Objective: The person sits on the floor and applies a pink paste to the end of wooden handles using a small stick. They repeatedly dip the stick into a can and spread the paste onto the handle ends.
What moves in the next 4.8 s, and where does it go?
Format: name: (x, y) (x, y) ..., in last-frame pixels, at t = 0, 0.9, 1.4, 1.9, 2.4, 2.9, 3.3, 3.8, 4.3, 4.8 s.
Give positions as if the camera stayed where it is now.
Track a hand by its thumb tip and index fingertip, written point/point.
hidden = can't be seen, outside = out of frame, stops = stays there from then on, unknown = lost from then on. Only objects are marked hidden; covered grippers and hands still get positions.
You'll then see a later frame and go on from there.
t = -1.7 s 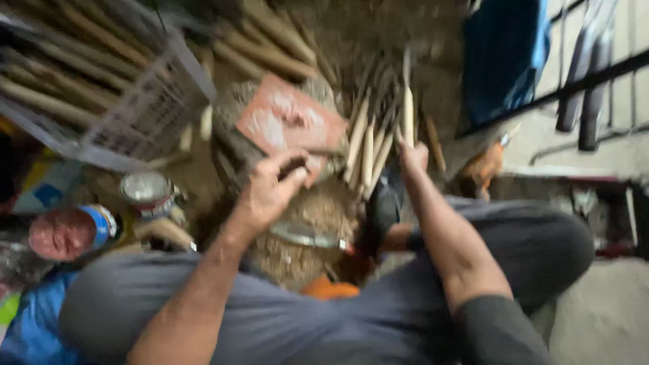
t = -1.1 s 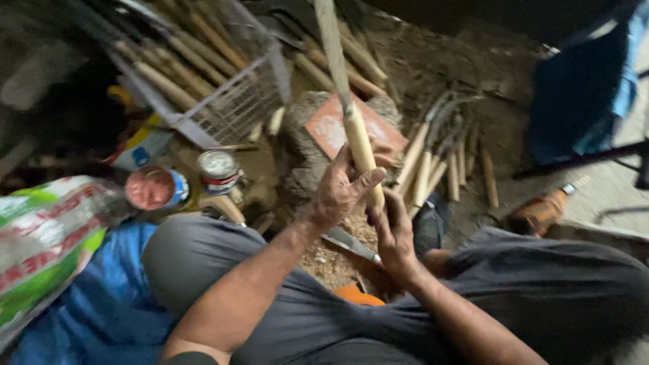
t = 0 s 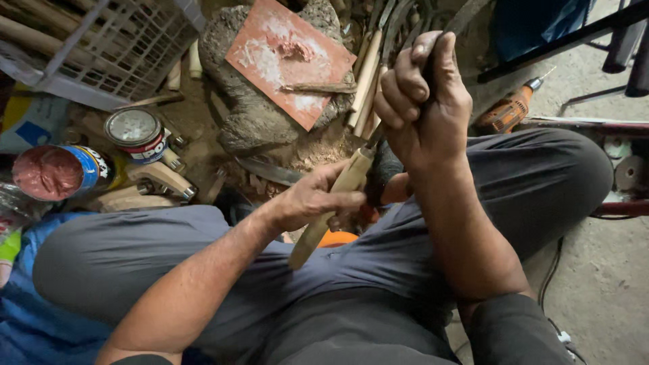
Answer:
wooden handle with metal ferrule: (331, 208) (197, 96) (218, 116) (232, 117) (263, 131) (269, 127) (270, 126) (273, 127) (275, 83) (281, 71)
curved sickle blade: (438, 43) (286, 53) (247, 107) (230, 76) stops
small flat wooden stick: (318, 88) (318, 88) (318, 88) (318, 88) (308, 82) (313, 45) (316, 47) (320, 60) (335, 47) (325, 59)
left hand: (360, 194)/(364, 185) (193, 63)/(193, 57) (224, 81)/(214, 73) (238, 81)/(229, 78) (274, 94)/(260, 90) (284, 93)/(269, 88) (285, 93)/(269, 89) (287, 99)/(274, 97) (288, 87)/(275, 70) (292, 76)/(285, 53)
right hand: (461, 38)/(423, 64) (302, 103)/(305, 84) (250, 119)/(244, 94) (261, 100)/(250, 82) (316, 91)/(316, 82) (332, 43)/(317, 42) (336, 50)/(322, 46) (336, 59)/(322, 59) (354, 75)/(349, 46) (346, 92)/(343, 60)

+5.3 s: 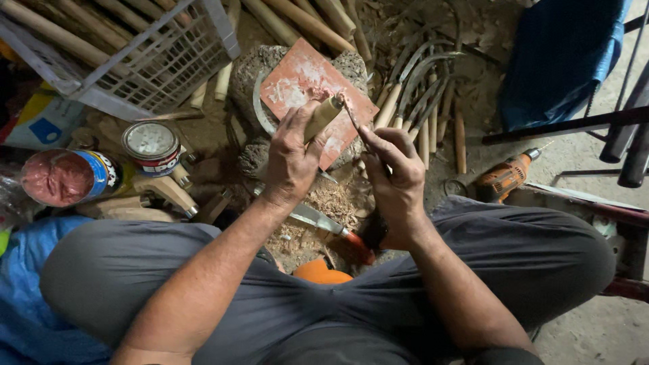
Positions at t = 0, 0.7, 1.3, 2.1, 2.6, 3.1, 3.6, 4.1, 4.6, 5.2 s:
wooden handle with metal ferrule: (316, 122) (268, 87) (276, 110) (285, 103) (323, 108) (336, 111) (319, 111) (280, 89) (264, 95) (241, 104)
small flat wooden stick: (356, 126) (367, 122) (337, 112) (329, 122) (376, 106) (378, 114) (374, 113) (350, 124) (332, 116) (344, 121)
left hand: (328, 132)/(319, 104) (290, 88)/(274, 65) (296, 109)/(287, 97) (305, 104)/(293, 92) (337, 115)/(335, 89) (357, 119)/(349, 91) (344, 105)/(343, 92) (301, 91)/(286, 64) (287, 102)/(274, 87) (263, 99)/(252, 94)
right hand: (366, 157)/(363, 132) (379, 147)/(371, 125) (348, 125)/(335, 110) (333, 127)/(328, 113) (391, 137)/(391, 113) (388, 140)/(388, 119) (394, 131)/(385, 120) (358, 140)/(358, 123) (341, 123)/(338, 119) (316, 183)/(302, 162)

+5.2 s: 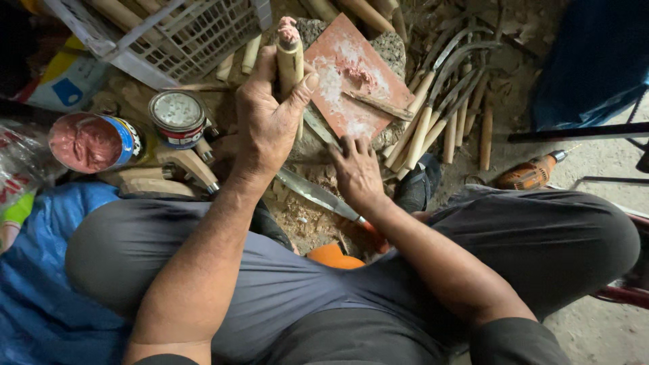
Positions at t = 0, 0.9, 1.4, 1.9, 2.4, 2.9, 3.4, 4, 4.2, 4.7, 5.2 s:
wooden handle with metal ferrule: (291, 79) (288, 77) (349, 117) (377, 141) (376, 150) (377, 156) (381, 154) (381, 161) (379, 164) (382, 173) (383, 170)
curved sickle blade: (316, 125) (464, 111) outside outside (626, 161) (620, 184) (640, 153) (602, 166) (586, 158) (627, 165) (635, 168)
left hand: (315, 75)/(303, 69) (313, 75)/(300, 66) (374, 116)/(356, 111) (402, 146)/(393, 136) (402, 154)/(397, 144) (406, 161)/(401, 151) (412, 160)/(408, 154) (408, 168)/(401, 161) (407, 169)/(398, 167) (409, 183)/(404, 176) (411, 175)/(402, 174)
right hand: (343, 167)/(331, 145) (358, 124)/(363, 104) (514, 104)/(504, 102) (543, 148)/(522, 134) (495, 146)/(486, 141) (486, 156)/(481, 151) (532, 147)/(505, 141) (475, 158)/(465, 162) (451, 154)/(449, 154) (513, 168)/(492, 159) (526, 164)/(504, 156)

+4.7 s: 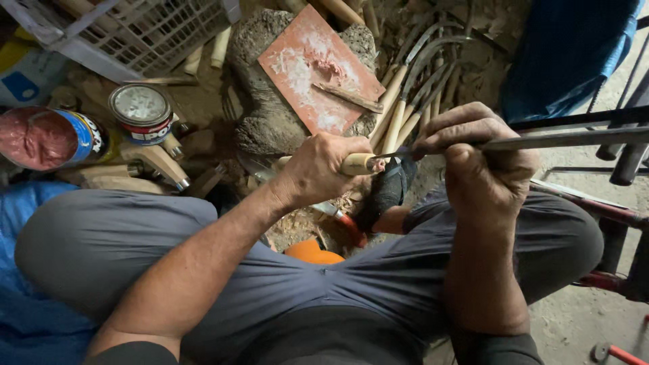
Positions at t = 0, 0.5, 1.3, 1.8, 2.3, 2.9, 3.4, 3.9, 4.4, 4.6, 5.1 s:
curved sickle blade: (546, 140) (549, 142) (551, 150) (573, 174) (546, 154) (525, 150) (551, 158) (538, 156) (542, 181) (538, 173) (528, 164)
left hand: (371, 174)/(367, 167) (374, 166)/(365, 165) (379, 165)/(366, 164) (377, 165)/(366, 167) (379, 173)/(372, 168) (373, 170)/(364, 167) (369, 168)/(363, 161) (374, 169)/(364, 164) (372, 162)/(363, 152) (371, 162)/(357, 160) (370, 166)/(361, 162)
right hand: (459, 152)/(441, 145) (469, 148)/(451, 141) (460, 153)/(447, 146) (509, 164)/(481, 163) (478, 163)/(456, 146) (415, 154)/(409, 155) (462, 160)/(444, 155) (434, 159)/(424, 158) (451, 168)/(435, 159) (442, 162)/(432, 155) (424, 154)/(421, 156)

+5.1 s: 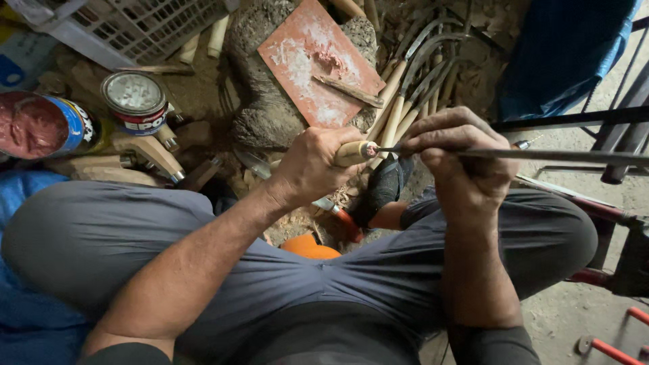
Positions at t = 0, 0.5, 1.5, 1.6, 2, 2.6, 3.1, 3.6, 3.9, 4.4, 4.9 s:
wooden handle with metal ferrule: (348, 154) (352, 159) (356, 165) (356, 168) (360, 177) (358, 180) (358, 166) (356, 166) (355, 164) stops
curved sickle blade: (537, 155) (557, 153) (556, 160) (554, 159) (554, 157) (551, 170) (567, 175) (548, 158) (548, 146) (545, 147) (565, 160)
left hand: (373, 159)/(364, 154) (372, 166)/(364, 167) (382, 178)/(362, 176) (384, 182)/(366, 177) (384, 198)/(375, 198) (383, 201)/(372, 203) (380, 185)/(376, 175) (380, 183)/(372, 178) (379, 182)/(373, 173) (379, 180)/(370, 173) (375, 178)/(368, 170)
right hand: (432, 145)/(428, 146) (482, 161)/(463, 146) (477, 172)/(456, 158) (478, 171)/(457, 157) (490, 174)/(460, 159) (470, 182)/(449, 174) (485, 182)/(462, 171) (468, 166)/(448, 154) (472, 153)/(452, 144) (468, 152)/(450, 146) (500, 161)/(481, 156)

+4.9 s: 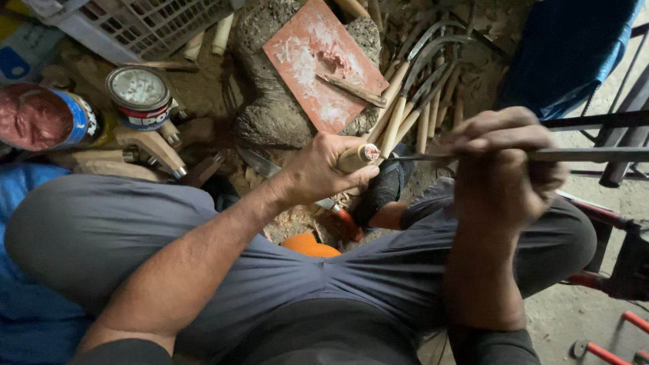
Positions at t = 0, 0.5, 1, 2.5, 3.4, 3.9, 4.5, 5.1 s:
curved sickle blade: (563, 155) (536, 138) (540, 146) (521, 106) (530, 141) (533, 153) (529, 164) (543, 156)
left hand: (376, 175)/(370, 167) (378, 184)/(371, 178) (376, 183)/(369, 179) (371, 183)/(361, 179) (365, 182)/(357, 176) (366, 182)/(359, 176) (364, 182)/(356, 176) (363, 169)/(364, 164)
right hand: (500, 156)/(482, 152) (476, 151)/(450, 145) (481, 158)/(455, 151) (467, 121)/(442, 132) (481, 141)/(452, 141) (474, 154)/(446, 150) (407, 159)/(402, 156) (454, 164)/(431, 153)

